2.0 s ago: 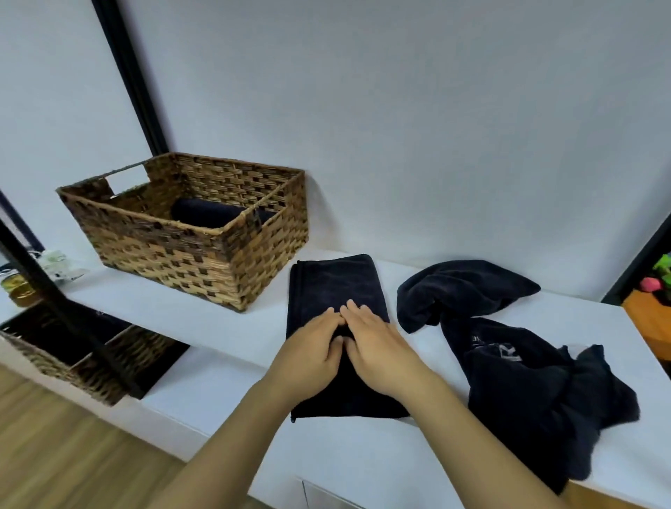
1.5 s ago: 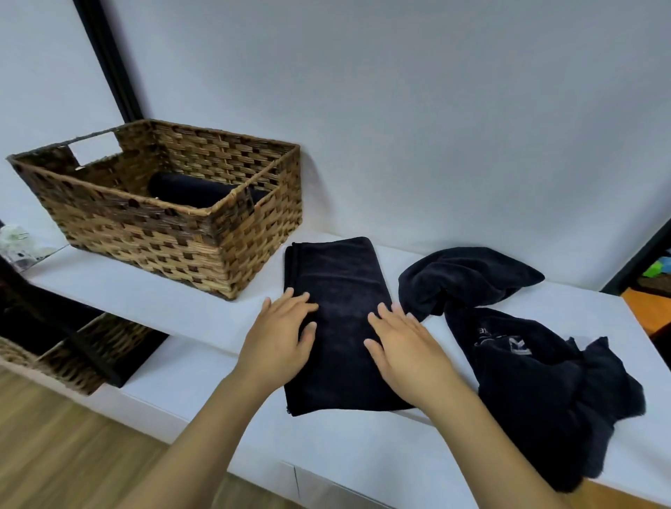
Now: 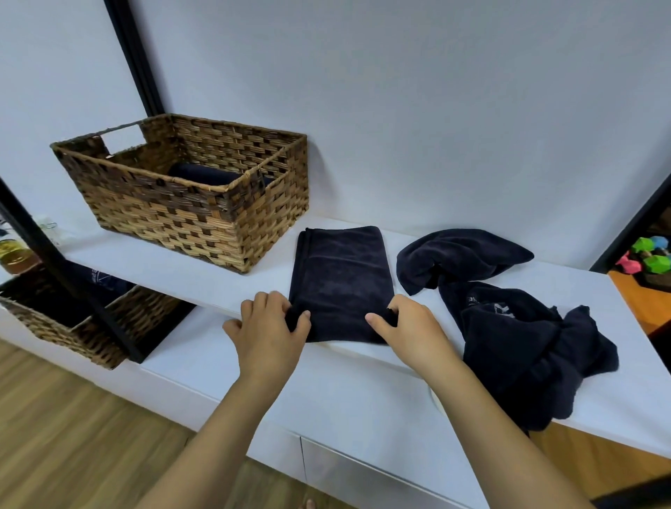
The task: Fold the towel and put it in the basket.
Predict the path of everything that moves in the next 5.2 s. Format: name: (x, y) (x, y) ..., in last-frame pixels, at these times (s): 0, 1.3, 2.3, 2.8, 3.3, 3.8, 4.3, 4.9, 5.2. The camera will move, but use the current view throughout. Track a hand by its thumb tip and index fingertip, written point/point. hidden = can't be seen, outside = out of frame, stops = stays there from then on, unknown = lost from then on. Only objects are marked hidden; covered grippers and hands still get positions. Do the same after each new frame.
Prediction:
dark navy towel: (342, 289) (342, 278) (342, 274) (341, 273) (340, 274) (342, 274) (343, 267) (346, 264) (354, 261)
left hand: (301, 309)/(292, 309) (306, 285)/(307, 302) (333, 301)/(335, 290) (334, 299)/(336, 291) (340, 280)/(332, 292) (331, 269)/(328, 282) (332, 254)/(327, 266) (335, 238)/(330, 253) (344, 244)/(335, 259)
right hand: (369, 313)/(392, 320) (378, 291)/(387, 315) (367, 306)/(374, 290) (359, 280)/(376, 287) (349, 289)/(360, 290) (356, 258)/(365, 272) (349, 254)/(362, 274) (356, 249)/(370, 263) (360, 229)/(367, 249)

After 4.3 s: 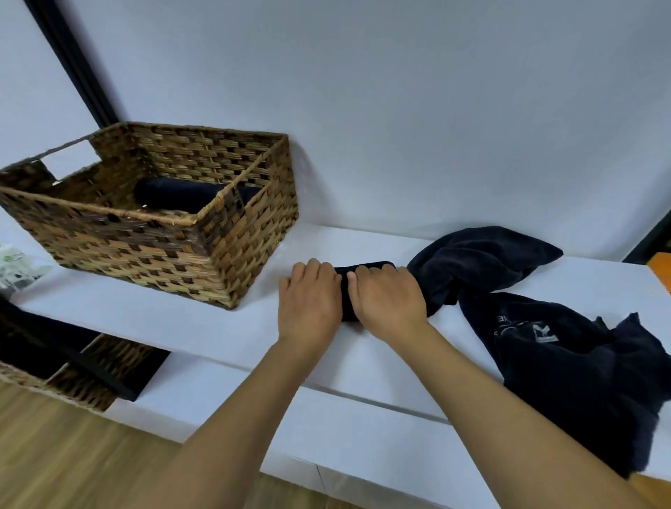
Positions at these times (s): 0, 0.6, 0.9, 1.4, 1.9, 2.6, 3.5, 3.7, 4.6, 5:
dark navy towel: (347, 291) (350, 284) (358, 279) (356, 268) (354, 275) (358, 263) (149, 170) (166, 204) (165, 207) (167, 211)
left hand: (333, 277)/(328, 290) (334, 254)/(330, 272) (345, 262)/(336, 279) (348, 231)/(344, 245) (360, 279)/(341, 270) (384, 290)/(344, 264) (120, 185)/(145, 160) (137, 213)/(158, 193) (141, 214)/(174, 174) (146, 217)/(181, 177)
right hand: (353, 276)/(369, 295) (360, 267)/(377, 280) (362, 241)/(371, 262) (367, 231)/(377, 257) (358, 246)/(363, 256) (325, 318)/(344, 281) (157, 191)/(184, 171) (166, 218)/(197, 208) (168, 223)/(190, 184) (169, 225)/(188, 185)

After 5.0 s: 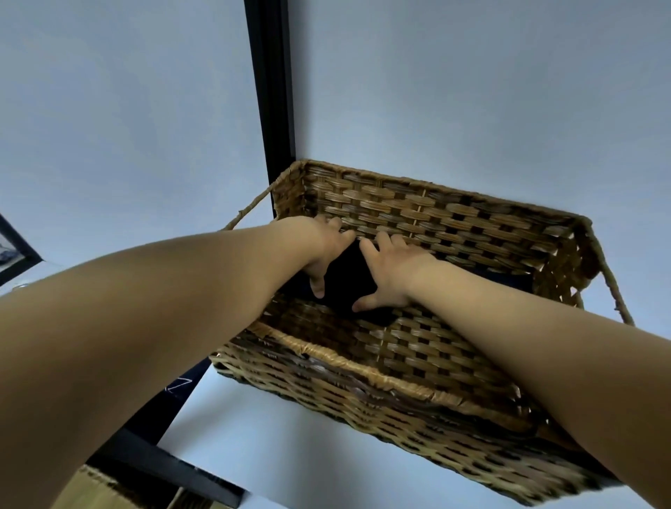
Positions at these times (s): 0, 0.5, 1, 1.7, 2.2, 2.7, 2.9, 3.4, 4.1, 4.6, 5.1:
dark navy towel: (340, 285) (324, 282) stops
left hand: (316, 294)/(348, 234) (402, 184)/(395, 123) (641, 182)/outside outside outside outside outside outside unknown
right hand: (353, 313)/(362, 248) (417, 195)/(428, 153) outside outside outside outside outside outside outside outside outside

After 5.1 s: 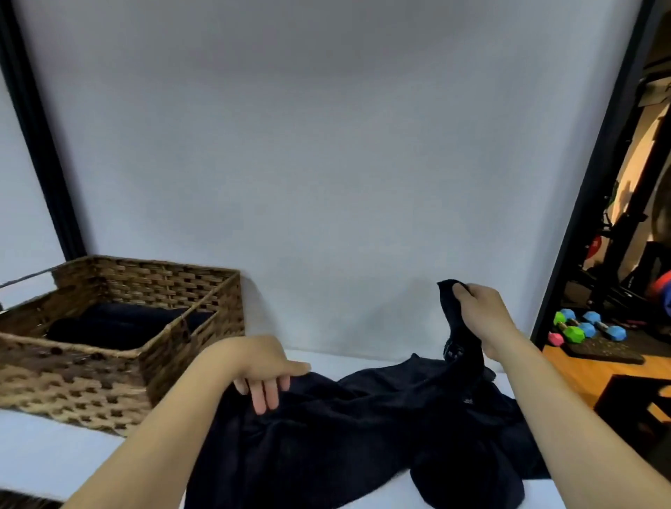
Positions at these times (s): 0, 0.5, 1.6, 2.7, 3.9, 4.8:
dark navy towel with logo: (335, 425) (325, 443) (302, 455) hidden hidden hidden
left hand: (312, 372)/(288, 389) (354, 385)/(342, 366) (251, 395)/(246, 416) unknown
right hand: (461, 286)/(456, 306) (403, 419)/(405, 370) (346, 412)/(399, 387) outside unknown

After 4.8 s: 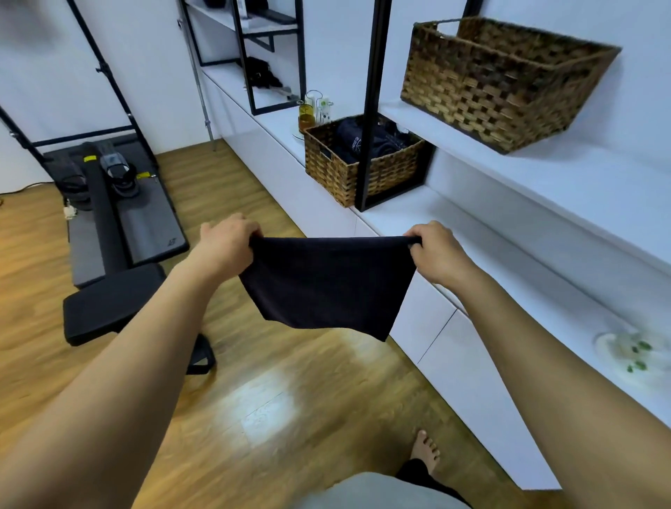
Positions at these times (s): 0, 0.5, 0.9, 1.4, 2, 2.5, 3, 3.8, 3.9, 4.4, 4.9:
dark navy towel with logo: (327, 281) (354, 254) (389, 227) (572, 172) (650, 157) (617, 171) (619, 174) (634, 155) (633, 154) (629, 149) (587, 131)
left hand: (238, 240)/(259, 233) (246, 195)/(267, 189) (285, 145)/(291, 147) (491, 53)/(488, 63) outside (649, 206)/(647, 201) (619, 228)/(638, 224) (652, 173)/(660, 183) (648, 172)/(659, 180) (647, 174)/(654, 177) (595, 45)/(599, 44)
right hand: (420, 240)/(404, 242) (452, 204)/(439, 201) (519, 159)/(517, 173) outside outside (662, 216)/(657, 202) (655, 263)/(652, 236) (664, 185)/(660, 188) (657, 185)/(650, 187) (655, 174)/(661, 181) (667, 191)/(665, 196)

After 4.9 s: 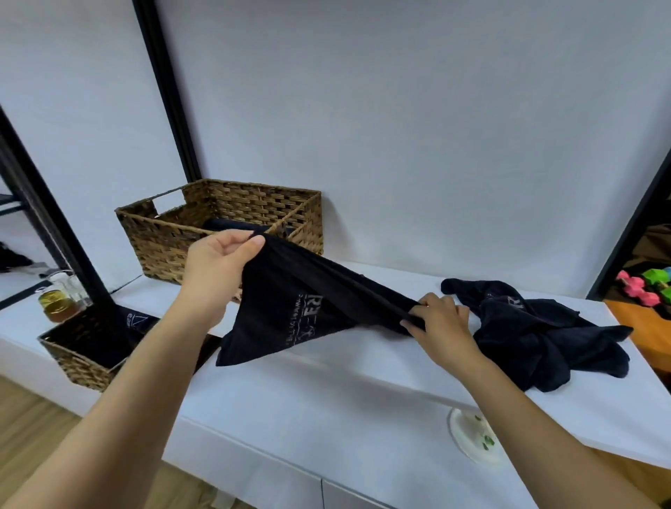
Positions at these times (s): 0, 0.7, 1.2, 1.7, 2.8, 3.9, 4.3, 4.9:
dark navy towel with logo: (309, 299) (275, 263) (340, 258) (414, 241) (393, 302) (292, 268) (354, 254) (394, 169)
left hand: (260, 238)/(262, 237) (127, 124)/(125, 125) (180, 125)/(178, 125) (291, 137)/(287, 134) (393, 244)/(389, 235) (279, 157)/(285, 156) (307, 141)/(309, 139) (349, 108)/(355, 106)
right hand: (403, 318)/(406, 316) (412, 191)/(426, 204) (513, 148)/(526, 150) (569, 136)/(559, 146) (399, 247)/(385, 242) (378, 212)/(393, 220) (424, 156)/(442, 163) (447, 118)/(450, 105)

